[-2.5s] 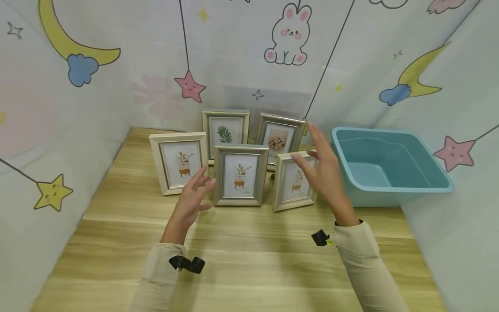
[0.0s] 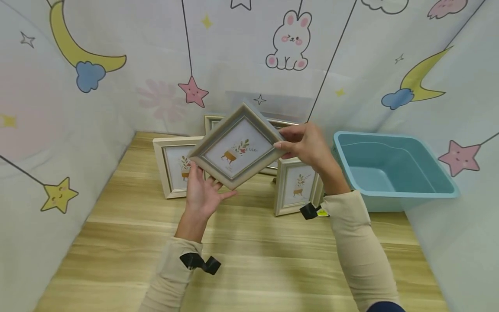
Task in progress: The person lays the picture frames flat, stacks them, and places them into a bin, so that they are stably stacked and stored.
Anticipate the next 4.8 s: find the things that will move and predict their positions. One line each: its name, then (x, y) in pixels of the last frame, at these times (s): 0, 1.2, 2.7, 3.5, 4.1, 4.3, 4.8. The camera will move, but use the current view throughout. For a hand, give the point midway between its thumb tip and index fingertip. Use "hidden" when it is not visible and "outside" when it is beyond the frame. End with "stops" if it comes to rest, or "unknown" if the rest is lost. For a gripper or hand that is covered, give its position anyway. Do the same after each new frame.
silver-gray picture frame with potted plant print: (238, 147) (236, 168) (253, 187) (252, 199) (248, 196) (247, 194) (247, 182)
left hand: (195, 156) (196, 159) (214, 156) (218, 176) (208, 186) (210, 189) (210, 175)
right hand: (271, 141) (264, 166) (270, 192) (273, 198) (272, 195) (271, 193) (288, 189)

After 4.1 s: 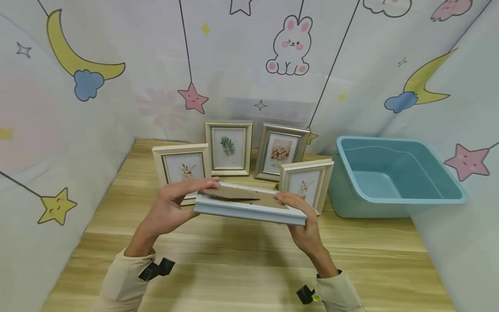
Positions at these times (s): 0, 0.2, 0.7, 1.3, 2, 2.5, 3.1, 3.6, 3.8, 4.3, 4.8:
silver-gray picture frame with potted plant print: (249, 205) (249, 203) (249, 190) (247, 187) (243, 193) (244, 206) (236, 225) (237, 228) stops
left hand: (209, 195) (210, 198) (210, 184) (205, 177) (201, 172) (203, 193) (200, 213) (203, 218) (205, 221) (203, 225) (204, 219)
right hand: (274, 203) (274, 201) (291, 197) (286, 191) (279, 195) (278, 204) (268, 224) (263, 231) (264, 232) (265, 233) (276, 223)

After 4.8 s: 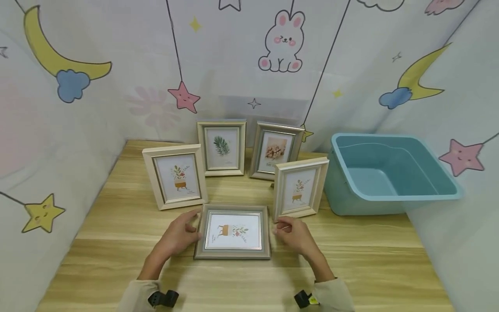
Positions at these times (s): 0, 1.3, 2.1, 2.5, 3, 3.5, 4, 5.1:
cream picture frame with potted plant print: (299, 189) (298, 191) (299, 189) (297, 183) (289, 175) (278, 170) (274, 176) (274, 186)
left hand: (199, 221) (276, 196) (273, 190) (262, 187) (246, 183) (237, 174) (230, 173) (235, 179)
right hand: (272, 223) (311, 163) (317, 164) (321, 164) (318, 164) (309, 166) (304, 173) (294, 184)

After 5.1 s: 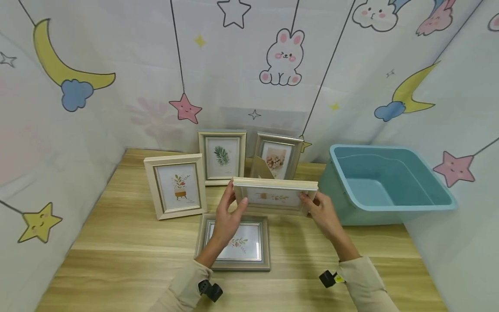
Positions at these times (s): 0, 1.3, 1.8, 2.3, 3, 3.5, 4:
cream picture frame with potted plant print: (274, 195) (276, 200) (279, 205) (282, 202) (276, 193) (271, 191) (264, 193)
left hand: (236, 188) (238, 171) (243, 182) (241, 189) (236, 189) (230, 184) (224, 175)
right hand: (294, 193) (291, 206) (294, 203) (299, 201) (312, 192) (308, 192) (297, 197)

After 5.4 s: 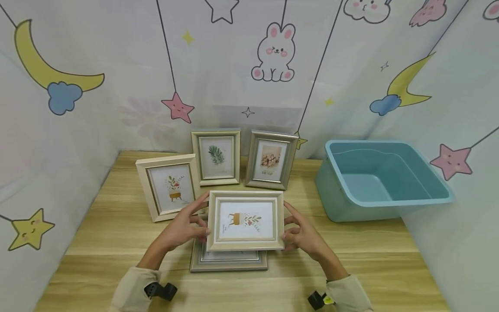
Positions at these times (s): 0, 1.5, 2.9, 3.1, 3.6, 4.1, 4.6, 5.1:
cream picture frame with potted plant print: (246, 220) (230, 237) stops
left hand: (207, 209) (195, 229) (176, 223) (158, 213) (153, 195) (153, 195) (151, 195) (143, 185)
right hand: (277, 217) (258, 230) (263, 210) (257, 197) (213, 171) (186, 163) (186, 161) (190, 156)

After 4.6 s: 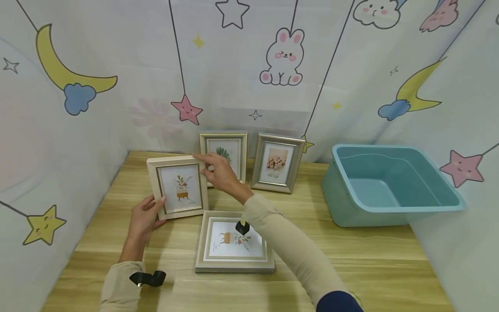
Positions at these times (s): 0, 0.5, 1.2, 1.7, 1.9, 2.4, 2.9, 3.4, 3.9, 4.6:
cream gold-trimmed picture frame with potted plant print: (179, 185) (178, 178) (186, 165) (188, 164) (190, 165) (192, 173) (202, 180) (207, 184) (210, 185) (229, 189)
left hand: (159, 194) (151, 185) (144, 180) (147, 177) (149, 177) (149, 181) (162, 183) (170, 184) (174, 184) (191, 183)
right hand: (194, 162) (198, 157) (217, 157) (223, 159) (225, 163) (228, 173) (231, 174) (233, 185) (236, 191) (251, 196)

